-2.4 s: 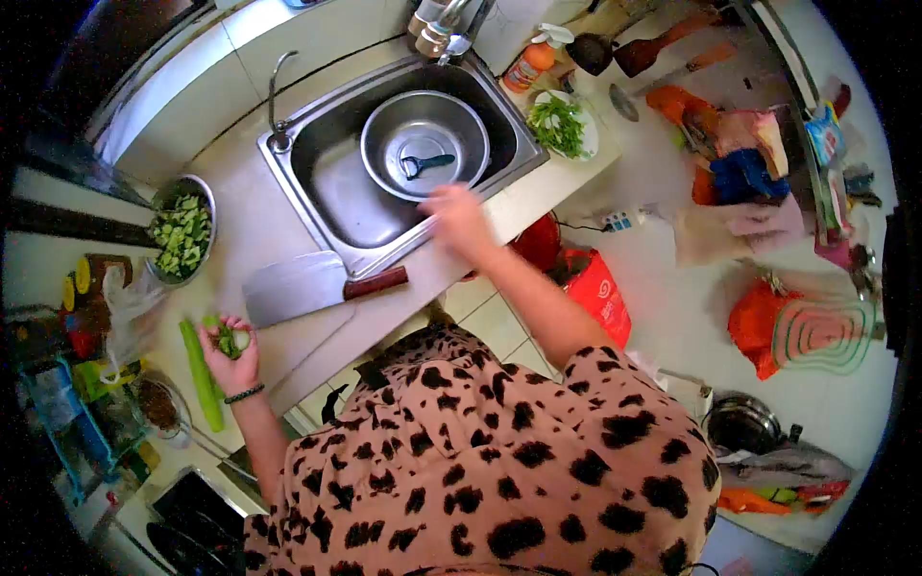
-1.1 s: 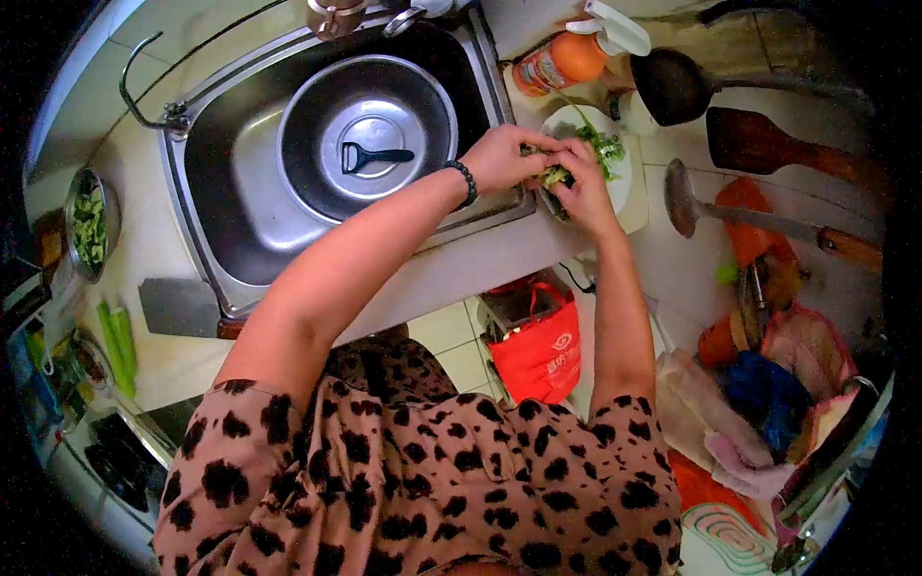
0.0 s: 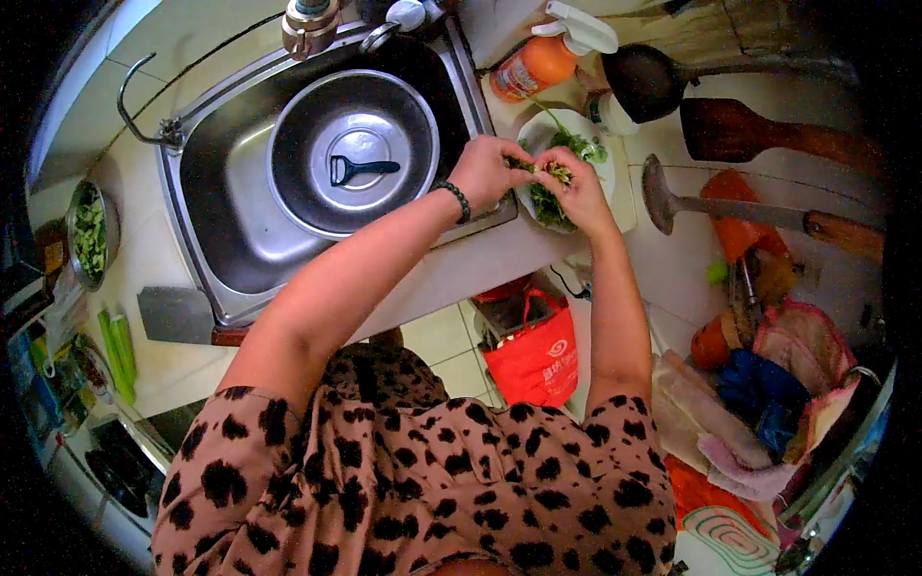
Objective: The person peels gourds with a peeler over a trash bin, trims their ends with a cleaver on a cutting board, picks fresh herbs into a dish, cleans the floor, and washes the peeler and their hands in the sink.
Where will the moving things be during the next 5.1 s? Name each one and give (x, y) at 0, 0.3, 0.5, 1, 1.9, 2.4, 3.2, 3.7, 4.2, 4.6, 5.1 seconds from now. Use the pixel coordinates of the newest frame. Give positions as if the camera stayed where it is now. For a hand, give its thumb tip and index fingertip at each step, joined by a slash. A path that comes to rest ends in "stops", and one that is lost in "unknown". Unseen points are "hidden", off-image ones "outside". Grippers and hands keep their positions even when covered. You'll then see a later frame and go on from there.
green gourd end pieces: hidden hidden hidden hidden (348, 225) (226, 341) (123, 504) outside outside hidden hidden
small bunch of green herb sprigs: (550, 171) (552, 171) (546, 173) (548, 160) (539, 153) (538, 136) (538, 136) hidden hidden hidden hidden
left hand: (525, 177)/(526, 165) (532, 179)/(523, 165) (523, 165)/(520, 155) (522, 166)/(522, 147) (382, 180)/(383, 184) (237, 293)/(244, 292) (117, 467)/(118, 462) outside/(208, 575) outside (345, 554)/(345, 555) (342, 543)/(338, 549)
right hand: (537, 177)/(542, 166) (537, 176)/(541, 164) (534, 176)/(537, 162) (539, 162)/(546, 152) (535, 173)/(547, 133) (518, 172)/(526, 163) (107, 466)/(107, 462) outside outside (341, 570)/(341, 567) (338, 575)/(340, 572)

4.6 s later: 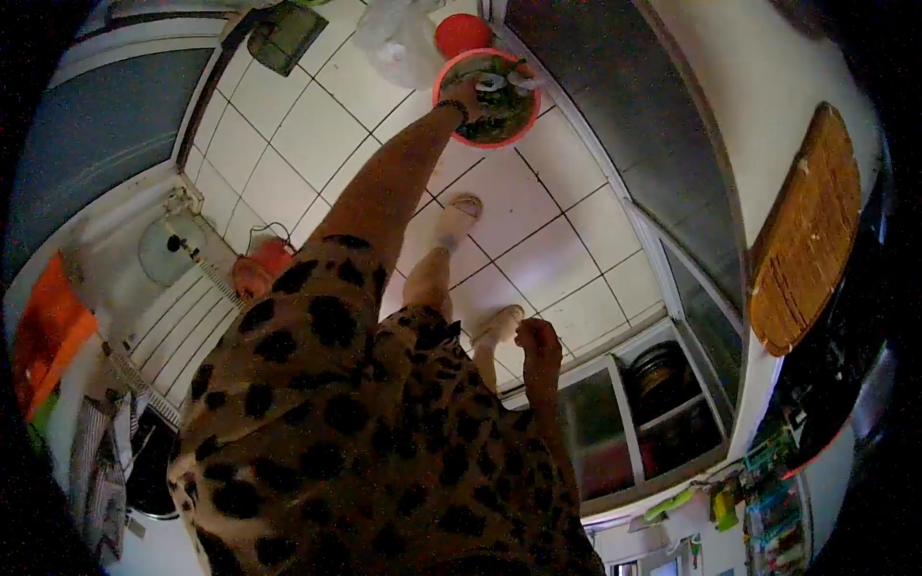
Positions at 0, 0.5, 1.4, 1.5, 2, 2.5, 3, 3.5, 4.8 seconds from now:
left hand: (488, 99)/(484, 77) (499, 106)/(502, 78) (407, 207)/(404, 200) (400, 215)/(405, 208) (384, 154)/(401, 124) (211, 87)/(225, 82) (117, 103)/(164, 81) (148, 116)/(175, 108) (319, 62)/(366, 52)
right hand: (524, 330)/(523, 325) (531, 326)/(527, 323) (501, 325)/(502, 324) (487, 326)/(488, 326) (370, 270)/(372, 268) (362, 369)/(365, 373) (438, 353)/(434, 350) (424, 385)/(426, 378) (295, 431)/(308, 414)

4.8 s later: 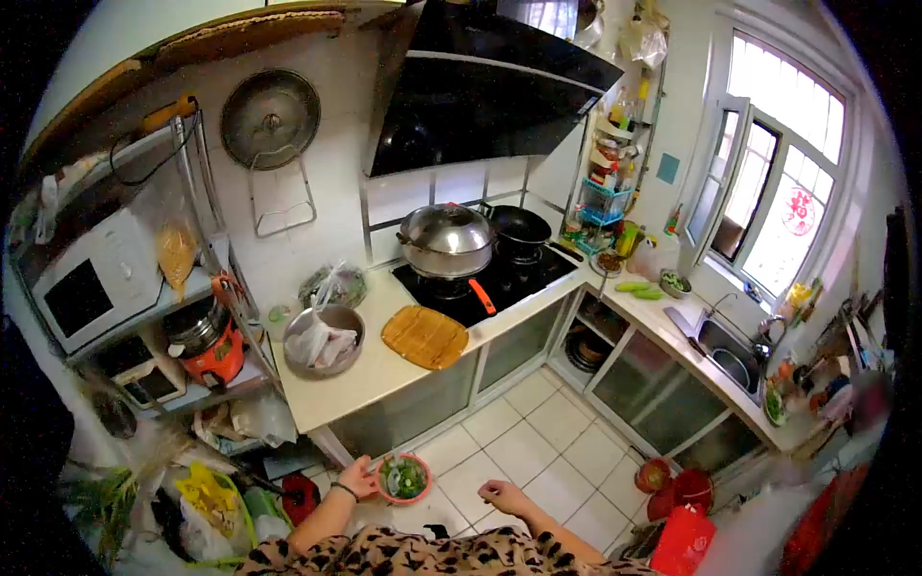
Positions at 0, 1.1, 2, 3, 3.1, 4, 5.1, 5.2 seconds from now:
left hand: (371, 462)/(371, 464) (322, 469)/(343, 469) (374, 504)/(379, 504) outside outside (336, 570)/(339, 572) (322, 537)/(319, 535) (321, 538)/(318, 536)
right hand: (479, 494)/(481, 495) (453, 511)/(457, 512) (596, 518)/(597, 518) (546, 510)/(545, 511) (539, 522)/(537, 523) (450, 541)/(451, 540) (371, 526)/(369, 517) (356, 521)/(350, 512)

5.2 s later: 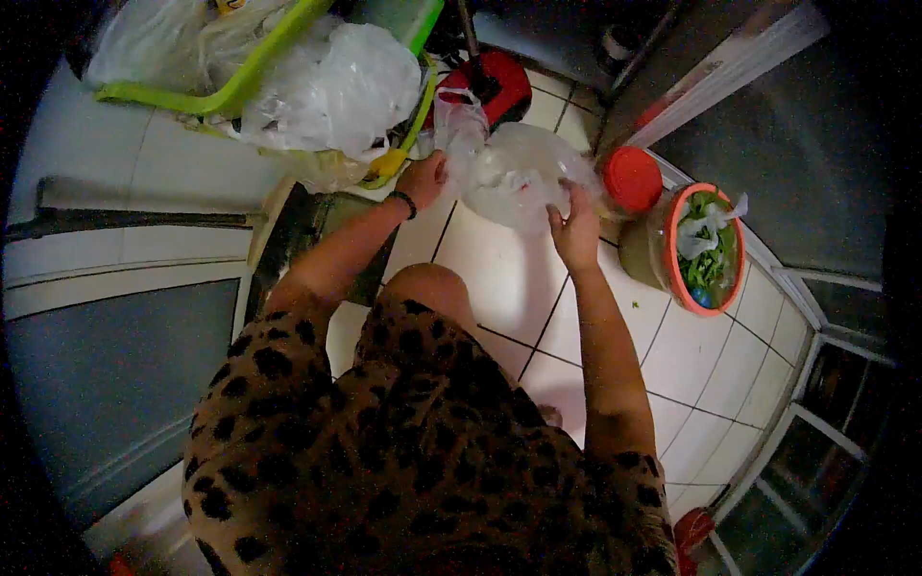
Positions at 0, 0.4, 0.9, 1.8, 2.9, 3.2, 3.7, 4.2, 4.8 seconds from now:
small thin clear plastic bag: (458, 130) (455, 139) (527, 142) (645, 354) (643, 307) (637, 348) (579, 346) (620, 351) (515, 274)
puffy translucent white plastic bag: (526, 179) (540, 162) (547, 170) (556, 181) stops
left hand: (443, 174)/(441, 166) (446, 175)/(447, 163) (477, 186)/(477, 136) (646, 347)/(644, 339) (517, 291)/(517, 294) (568, 290)/(565, 294) (553, 273)/(558, 279) (541, 229)/(556, 237) (479, 186)/(505, 192)
right hand: (554, 207)/(567, 182) (592, 200)/(597, 187) (560, 195)/(567, 161) (645, 372)/(654, 346) (629, 322)/(632, 300) (622, 360)/(627, 346) (581, 358)/(585, 339) (620, 341)/(632, 339) (493, 260)/(502, 255)

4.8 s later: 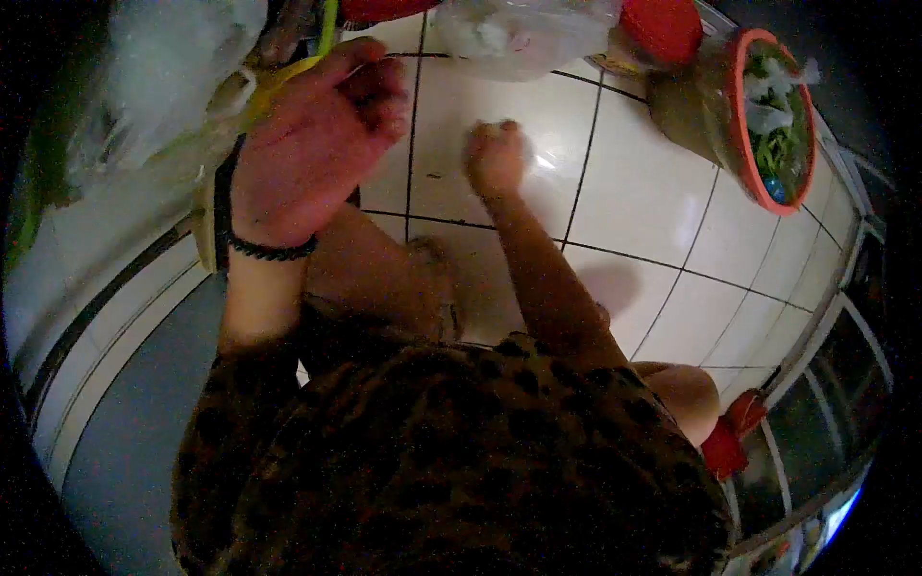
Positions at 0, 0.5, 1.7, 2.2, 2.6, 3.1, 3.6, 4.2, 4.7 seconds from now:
small thin clear plastic bag: (507, 150) (635, 211) hidden hidden hidden hidden hidden hidden hidden
left hand: (319, 65)/(380, 51) (339, 58)/(403, 40) (491, 223)/(479, 215) (738, 345)/(660, 309) unknown
right hand: (473, 139)/(484, 128) (630, 203)/(637, 199) (826, 362)/(819, 358) (630, 554)/(622, 551) unknown

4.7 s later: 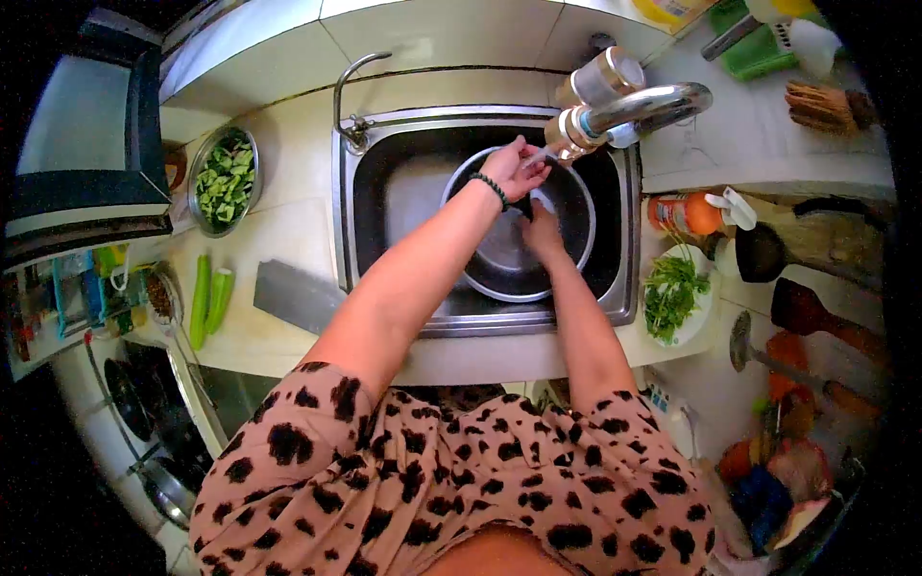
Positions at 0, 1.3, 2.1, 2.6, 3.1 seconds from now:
dark green vegetable peeler: (524, 206) (544, 177) (537, 167) (521, 189) (543, 190)
left hand: (523, 136)/(539, 148) (538, 162)/(545, 165) (520, 162)/(524, 159) (526, 159)/(533, 162) (570, 151)/(572, 152)
right hand: (524, 217)/(530, 209) (548, 192)/(561, 183) (555, 192)/(554, 170) (534, 155)/(532, 153) (583, 165)/(586, 152)

